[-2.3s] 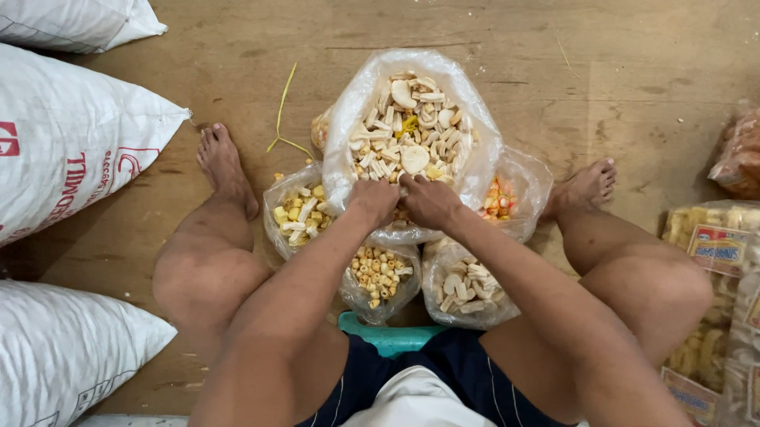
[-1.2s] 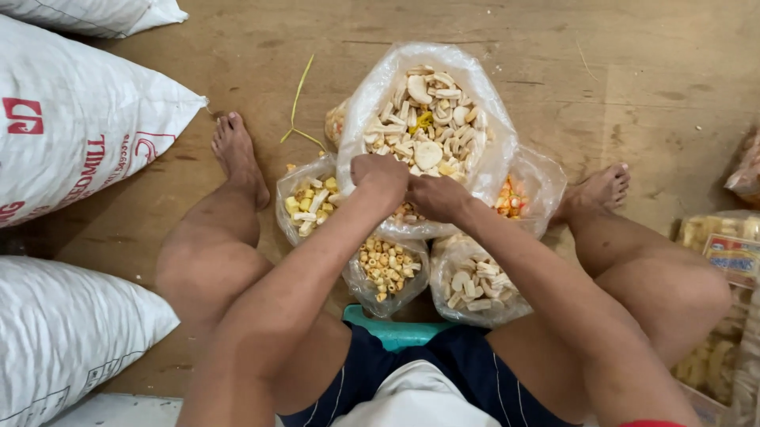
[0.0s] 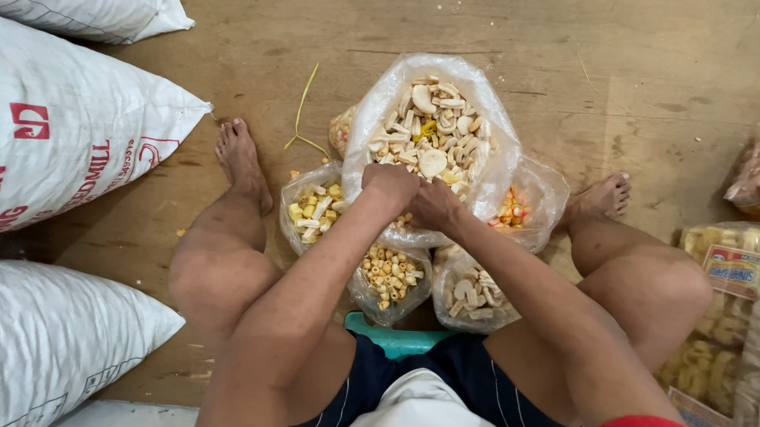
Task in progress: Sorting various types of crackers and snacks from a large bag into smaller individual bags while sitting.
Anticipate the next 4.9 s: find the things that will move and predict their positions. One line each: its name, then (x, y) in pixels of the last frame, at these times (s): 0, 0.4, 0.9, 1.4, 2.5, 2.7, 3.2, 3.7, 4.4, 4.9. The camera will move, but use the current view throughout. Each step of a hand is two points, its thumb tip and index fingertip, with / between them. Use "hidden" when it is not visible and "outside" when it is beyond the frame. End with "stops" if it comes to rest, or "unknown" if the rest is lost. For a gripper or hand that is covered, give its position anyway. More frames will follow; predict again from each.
left hand: (403, 200)/(399, 198) (375, 191)/(380, 192) (392, 193)/(398, 192) (402, 183)/(412, 183) (409, 188)/(408, 192) (411, 188)/(409, 192) (415, 172)/(418, 175) (384, 305)/(383, 277) (378, 209)/(384, 211) (395, 199)/(393, 203)
right hand: (412, 224)/(419, 211) (417, 255)/(414, 237) (419, 223)/(415, 215) (423, 215)/(422, 199) (433, 211)/(437, 196) (436, 210)/(440, 194) (436, 201)/(432, 189) (421, 194)/(415, 185) (410, 189)/(407, 182) (407, 186)/(402, 185)

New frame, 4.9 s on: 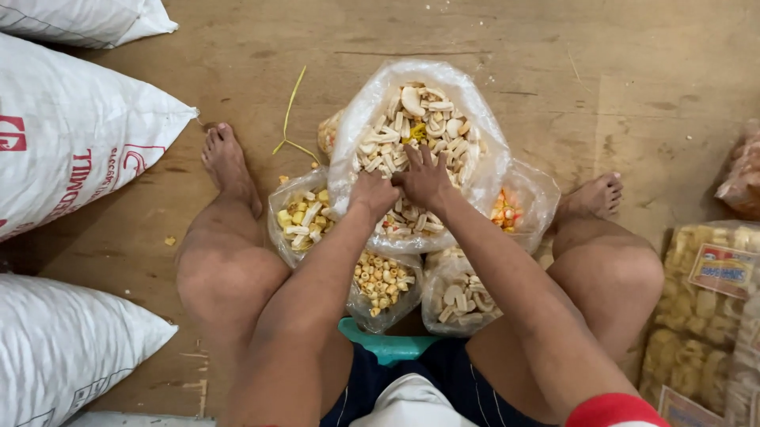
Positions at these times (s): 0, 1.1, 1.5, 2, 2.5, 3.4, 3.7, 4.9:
left hand: (385, 198)/(383, 202) (389, 191)/(392, 193) (376, 254)/(381, 245) (378, 301)/(378, 280) (381, 225)/(379, 213) (388, 184)/(390, 189) (375, 191)/(376, 194) (389, 202)/(391, 196)
right hand: (397, 185)/(392, 184) (401, 193)/(396, 174) (400, 208)/(406, 200) (396, 280)/(402, 268) (427, 206)/(427, 171) (402, 183)/(404, 175) (385, 217)/(394, 211) (414, 189)/(418, 182)

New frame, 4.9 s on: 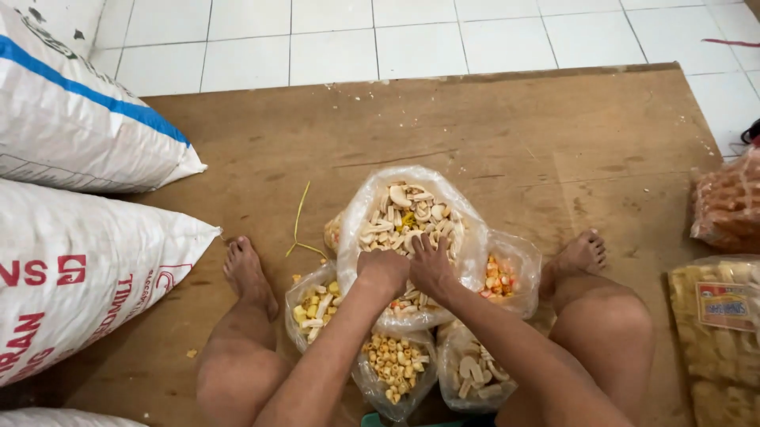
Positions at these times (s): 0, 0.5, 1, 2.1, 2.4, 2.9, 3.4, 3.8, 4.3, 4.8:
small orange snack piece: hidden hidden (430, 258) (435, 262) (424, 296) hidden hidden hidden hidden hidden
left hand: (393, 284)/(394, 279) (387, 291)/(384, 280) (430, 259)/(434, 257) (436, 263)/(435, 260) (398, 253)/(391, 249) (385, 264)/(372, 254) (395, 289)/(385, 281) (376, 297)/(368, 281) (400, 280)/(406, 237) (458, 255)/(442, 223)
right hand: (414, 270)/(417, 263) (404, 277)/(406, 271) (436, 263)/(437, 253) (437, 269)/(445, 261) (427, 310)/(427, 295) (418, 281)/(409, 271) (407, 294)/(406, 286) (410, 289)/(403, 274) (423, 264)/(416, 249) (446, 259)/(439, 243)

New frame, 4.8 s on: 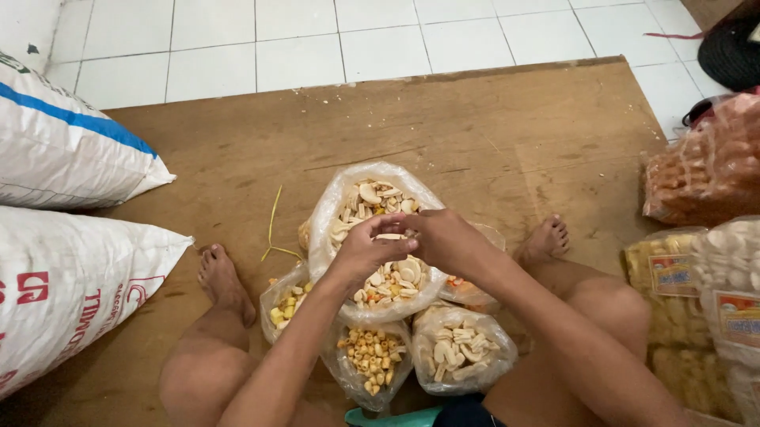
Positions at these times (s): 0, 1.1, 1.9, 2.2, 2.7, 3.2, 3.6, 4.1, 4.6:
left hand: (416, 244)/(403, 216) (398, 226)/(392, 220) (394, 226)/(391, 220) (395, 226)/(386, 216) (399, 230)/(393, 217) (397, 227)/(389, 218) stops
right hand: (409, 250)/(401, 235) (405, 229)/(403, 218) (398, 238)/(391, 225) (392, 239)/(385, 226) (394, 242)/(387, 233) (398, 235)/(392, 225) (394, 228)/(389, 216) (393, 229)/(387, 214) (394, 232)/(388, 221)

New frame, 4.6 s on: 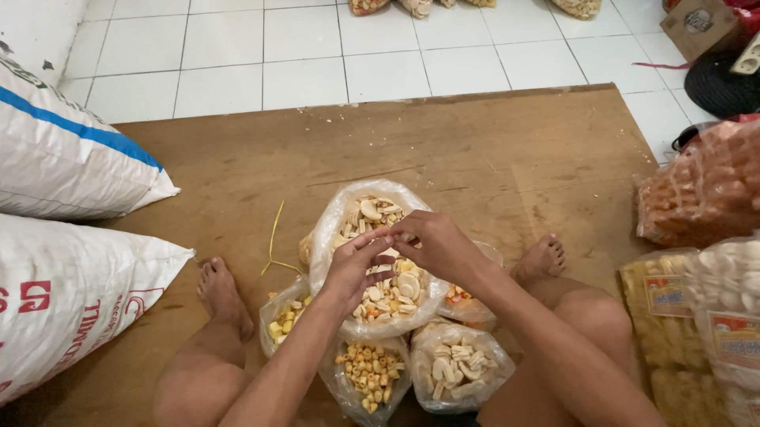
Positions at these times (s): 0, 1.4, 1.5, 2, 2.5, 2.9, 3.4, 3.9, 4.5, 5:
small white cracker piece: (398, 236) (412, 239) (412, 238) (414, 239) (413, 237) (410, 241) (415, 240) (415, 225) (416, 224) (415, 242)
left hand: (394, 237)/(389, 228) (400, 238)/(398, 233) (402, 239)/(400, 234) (405, 240)/(401, 235) (404, 243)/(399, 236) (401, 245)/(396, 239) (403, 244)/(397, 237) (401, 241)/(394, 235) (401, 238)/(398, 231) (404, 241)/(405, 230)
right hand: (395, 247)/(389, 236) (410, 252)/(404, 233) (411, 253)/(406, 234) (412, 251)/(408, 239) (410, 251)/(407, 238) (409, 255)/(403, 242) (412, 253)/(408, 242) (421, 239)/(418, 226) (424, 239)/(417, 227) (417, 254)/(408, 242)

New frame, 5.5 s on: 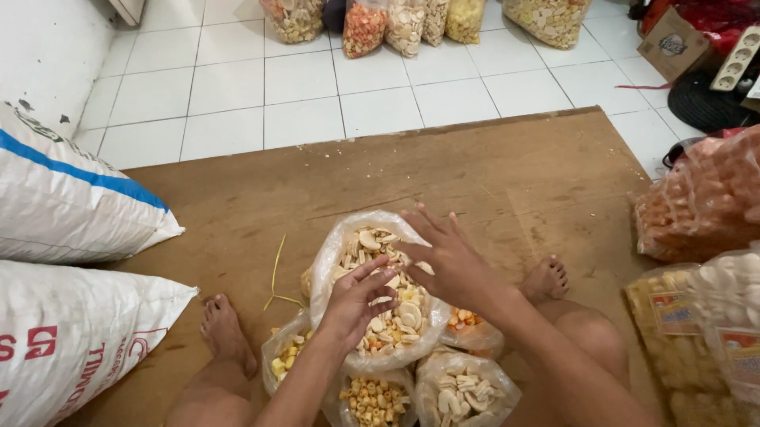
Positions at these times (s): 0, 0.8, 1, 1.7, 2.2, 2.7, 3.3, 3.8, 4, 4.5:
small white cracker piece: (401, 257) (388, 254) (397, 270) (398, 250) (399, 235) (409, 249) (414, 262) hidden hidden hidden
left hand: (393, 271)/(389, 257) (379, 270)/(372, 259) (389, 267)/(381, 252) (383, 252)/(400, 246) (345, 257)/(371, 266) (353, 270)/(369, 269) (370, 274)/(383, 270) (386, 283)/(393, 279) (373, 281)/(378, 277) (340, 267)/(341, 261)
right hand: (406, 271)/(389, 251) (397, 273)/(383, 252) (394, 282)/(383, 262) (390, 297)/(381, 285) (404, 269)/(392, 253) (417, 277)/(401, 262) (426, 295)/(410, 280) (471, 395)/(469, 389) (480, 410)/(454, 401) (403, 285)/(396, 264)

